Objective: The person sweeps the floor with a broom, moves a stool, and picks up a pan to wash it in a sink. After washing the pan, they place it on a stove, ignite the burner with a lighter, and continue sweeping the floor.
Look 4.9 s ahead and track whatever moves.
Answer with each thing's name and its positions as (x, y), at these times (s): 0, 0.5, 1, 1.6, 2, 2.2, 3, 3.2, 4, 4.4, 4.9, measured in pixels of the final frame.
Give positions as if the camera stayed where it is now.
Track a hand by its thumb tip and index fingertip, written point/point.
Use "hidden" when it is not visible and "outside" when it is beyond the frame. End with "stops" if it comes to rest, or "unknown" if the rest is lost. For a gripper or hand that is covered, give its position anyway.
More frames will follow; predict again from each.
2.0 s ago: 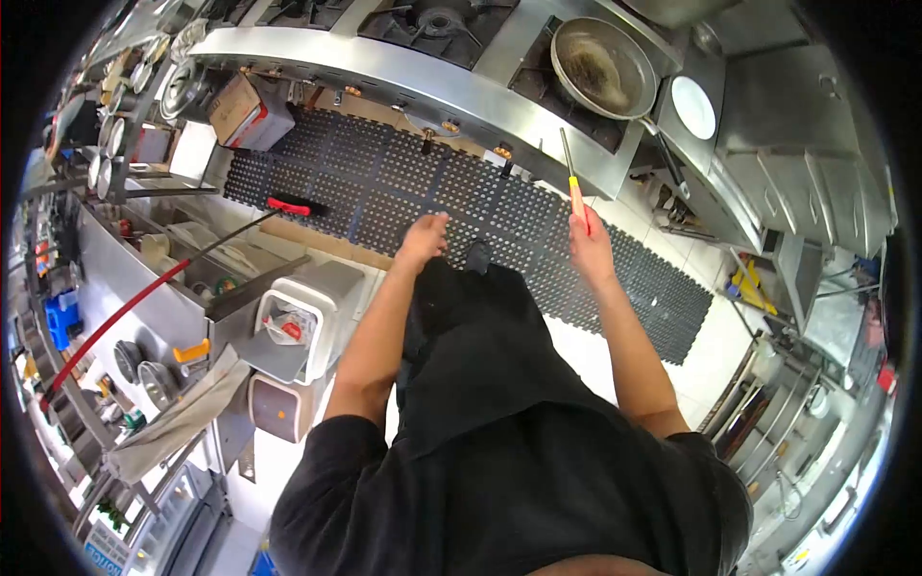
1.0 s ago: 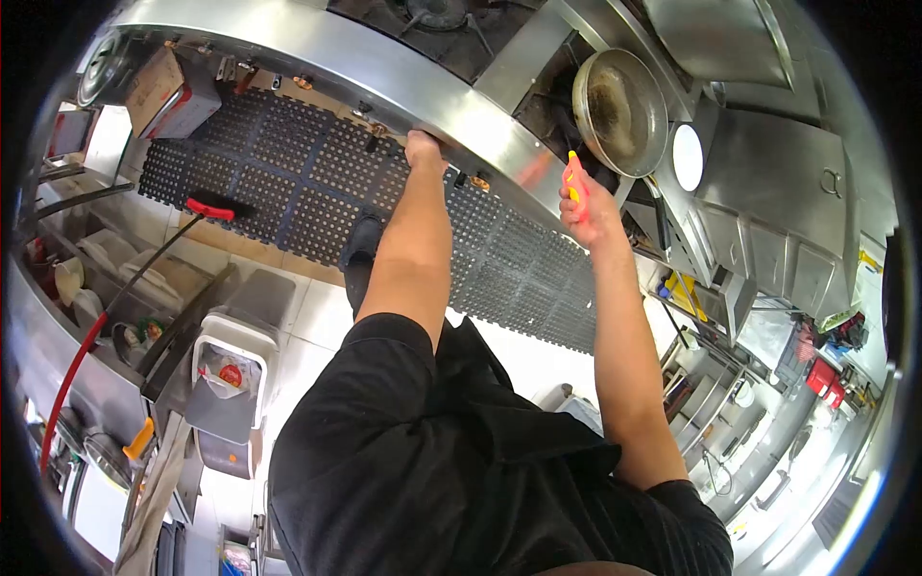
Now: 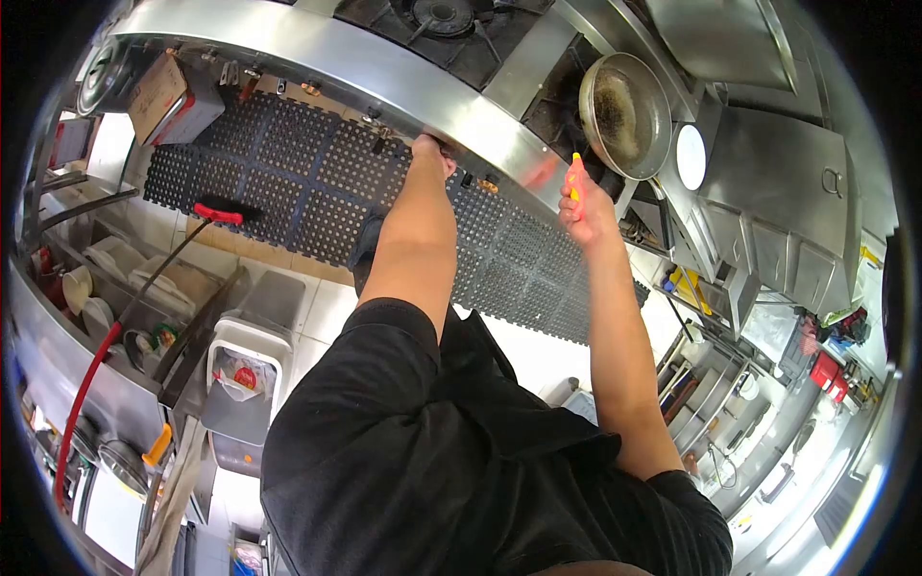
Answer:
red and yellow utility lighter: (576, 166) (584, 170) (524, 344) (534, 334) (534, 338) (530, 334) (497, 297) (413, 348) outside outside outside
left hand: (432, 134)/(440, 138) (432, 137)/(439, 139) (430, 136)/(437, 142) (429, 134)/(437, 142) (423, 137)/(440, 146) (395, 160)/(413, 173) (342, 402)/(346, 402) (376, 442)/(386, 448) (407, 496)/(411, 490) (406, 499)/(409, 496) (341, 530)/(344, 528)
right hand: (583, 168)/(574, 175) (587, 180)/(574, 182) (526, 362)/(535, 353) (537, 352)/(538, 350) (537, 354)/(539, 352) (533, 351)/(535, 349) (493, 307)/(492, 295) (441, 362)/(423, 343) outside outside outside

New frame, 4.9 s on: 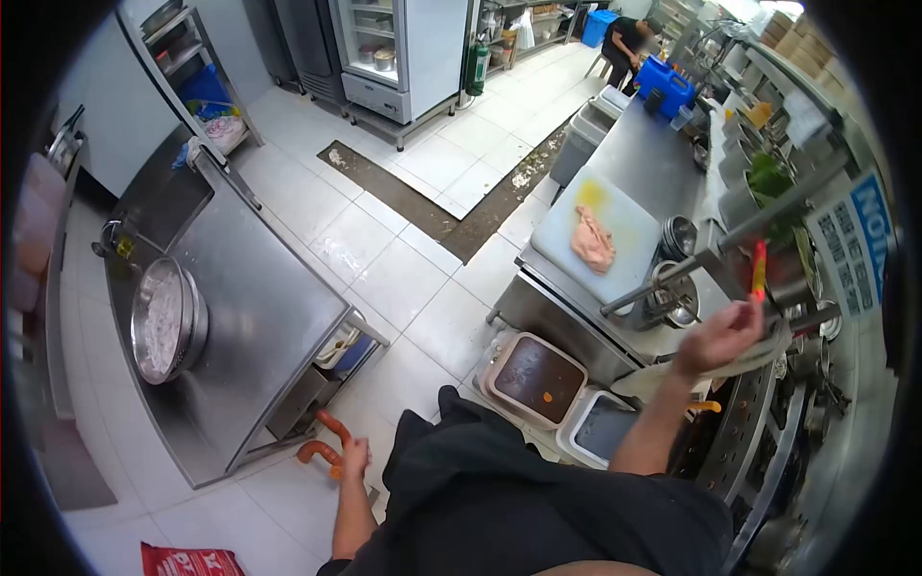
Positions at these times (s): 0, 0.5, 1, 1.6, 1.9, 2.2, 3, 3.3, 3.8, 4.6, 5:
plastic container with yellow lid: hidden hidden hidden (621, 154) (621, 154) (621, 154) (621, 154) (617, 157) (612, 145) (574, 47) (577, 43)
left hand: (367, 440)/(370, 446) (382, 273)/(382, 279) (403, 190)/(396, 195) (363, 205)/(360, 214) (367, 159)/(364, 167) (376, 116)/(373, 123) (452, 80)/(447, 84) (473, 72)/(467, 75) (455, 80)/(448, 83) (449, 71)/(445, 75) (468, 62)/(465, 66)
right hand: (725, 296)/(745, 286) (470, 204)/(473, 177) (522, 164)/(532, 148) (512, 152)/(520, 153) (496, 198)/(503, 206) (509, 167)/(512, 174) (624, 147)/(621, 156) (621, 156)/(625, 164) (617, 143)/(618, 151) (574, 50)/(575, 53) (579, 44)/(579, 47)

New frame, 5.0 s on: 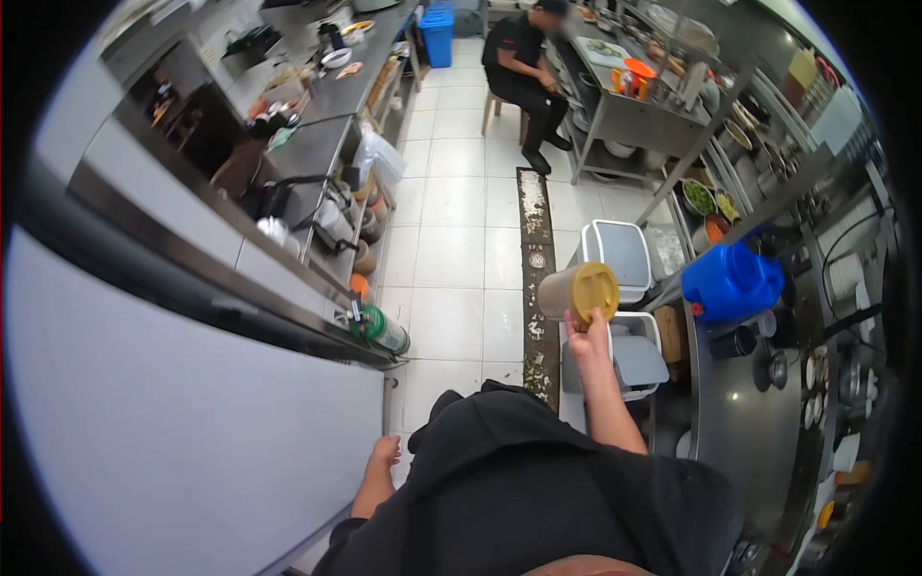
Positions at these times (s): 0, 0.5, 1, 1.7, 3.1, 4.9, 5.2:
plastic container with yellow lid: (578, 294) (543, 244) (614, 131) (628, 35) (634, 39) hidden hidden
left hand: (400, 435)/(399, 440) (392, 325)/(393, 333) (420, 193)/(417, 201) (449, 169)/(444, 175) (507, 109)/(503, 114) (555, 223)/(558, 220) (575, 304)/(575, 293)
right hand: (591, 306)/(587, 304) (554, 249)/(552, 250) (620, 140)/(622, 142) (639, 39)/(639, 42) (641, 38)/(642, 42) (423, 294)/(423, 295) (386, 252)/(390, 250)

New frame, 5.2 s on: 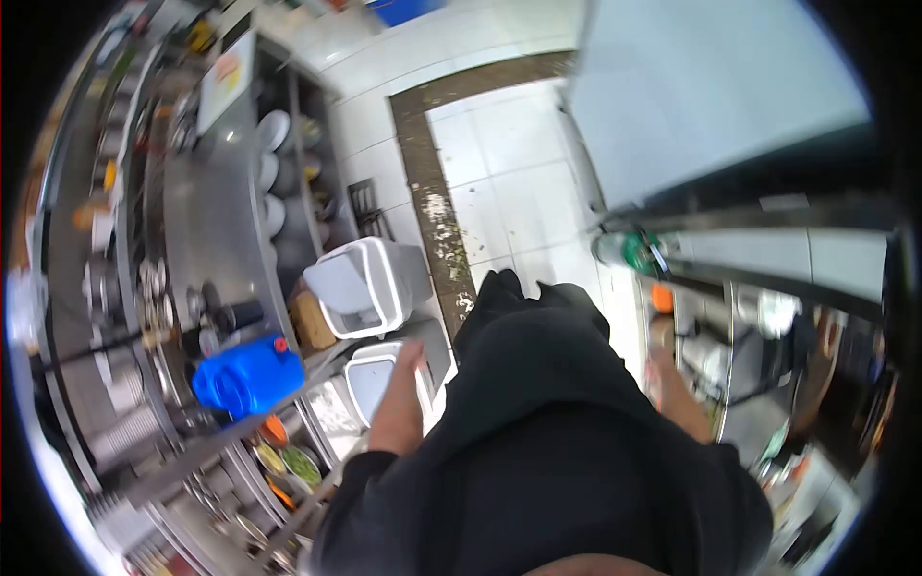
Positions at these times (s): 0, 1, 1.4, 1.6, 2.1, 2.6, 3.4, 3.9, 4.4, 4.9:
left hand: (423, 335)/(425, 347) (400, 173)/(403, 188) (416, 147)/(420, 162) (371, 97)/(372, 107) (378, 63)/(380, 72) (377, 60)/(382, 67) (238, 28)/(238, 33) (229, 48)/(231, 53) (177, 80)/(174, 86) (138, 127)/(140, 127)
right hand: (646, 346)/(642, 350) (560, 75)/(563, 81) (501, 18)/(509, 24) (505, 8)/(512, 11) outside outside outside outside outside (192, 50)/(195, 50)

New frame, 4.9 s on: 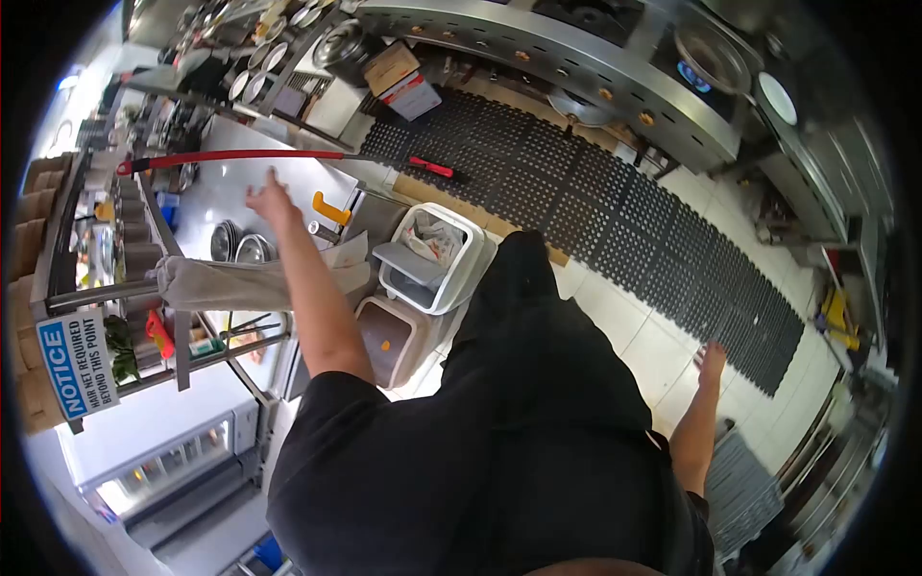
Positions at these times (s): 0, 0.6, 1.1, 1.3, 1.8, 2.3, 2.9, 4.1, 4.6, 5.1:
red-handled broom: (324, 154) (337, 100) (463, 78) (516, 164) (424, 148) (403, 164) (487, 179) (482, 197) (606, 298) (576, 251)
left hand: (275, 166)/(253, 185) (214, 76)/(235, 80) (385, 73)/(424, 77) (481, 94)/(509, 102) (468, 129)/(477, 134) (379, 121)/(402, 123) (571, 77)/(551, 109) (535, 235)/(562, 232) (735, 454)/(749, 435) (671, 371)/(687, 369)
right hand: (709, 340)/(705, 340) (608, 156)/(610, 158) (487, 126)/(471, 100) (508, 155)/(508, 149) (412, 141)/(406, 138) (391, 163)/(388, 164) (479, 183)/(478, 181) (471, 197)/(470, 192) (593, 293)/(592, 287) (562, 251)/(563, 245)

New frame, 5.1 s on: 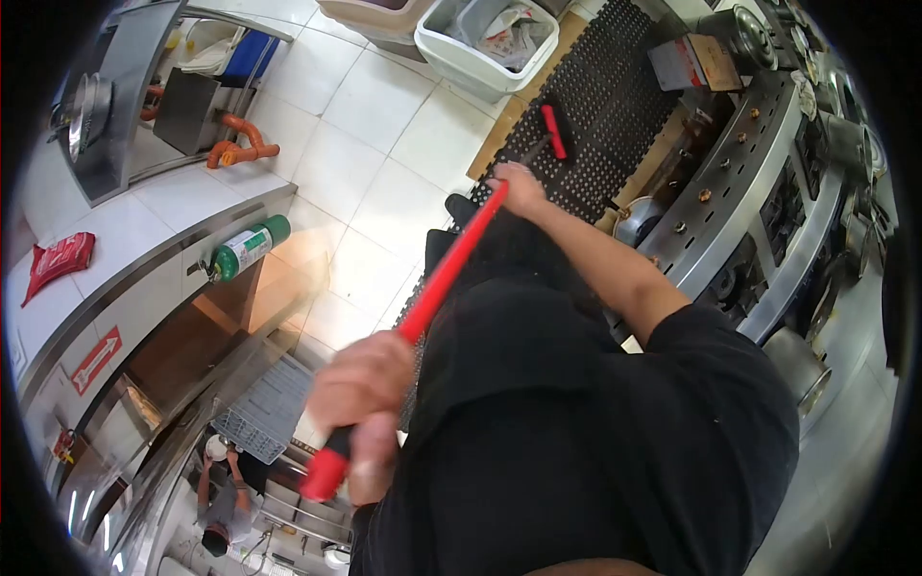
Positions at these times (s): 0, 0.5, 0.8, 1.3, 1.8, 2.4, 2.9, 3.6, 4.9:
red-handled broom: (493, 203) (417, 238) (426, 200) (516, 190) (561, 184) (723, 64) (751, 51) (762, 82) (747, 82)
left hand: (366, 424)/(372, 426) (211, 548)/(230, 529) (225, 388)/(245, 398) (278, 425)/(288, 430) (560, 550)/(501, 518) (811, 148)/(779, 152) unknown
right hand: (492, 185)/(499, 187) (436, 212)/(445, 212) (445, 189)/(447, 188) (510, 174)/(517, 173) (500, 175)/(504, 178) (659, 55)/(661, 55) (676, 37)/(676, 48) (689, 73)/(688, 80) (686, 82)/(686, 88)

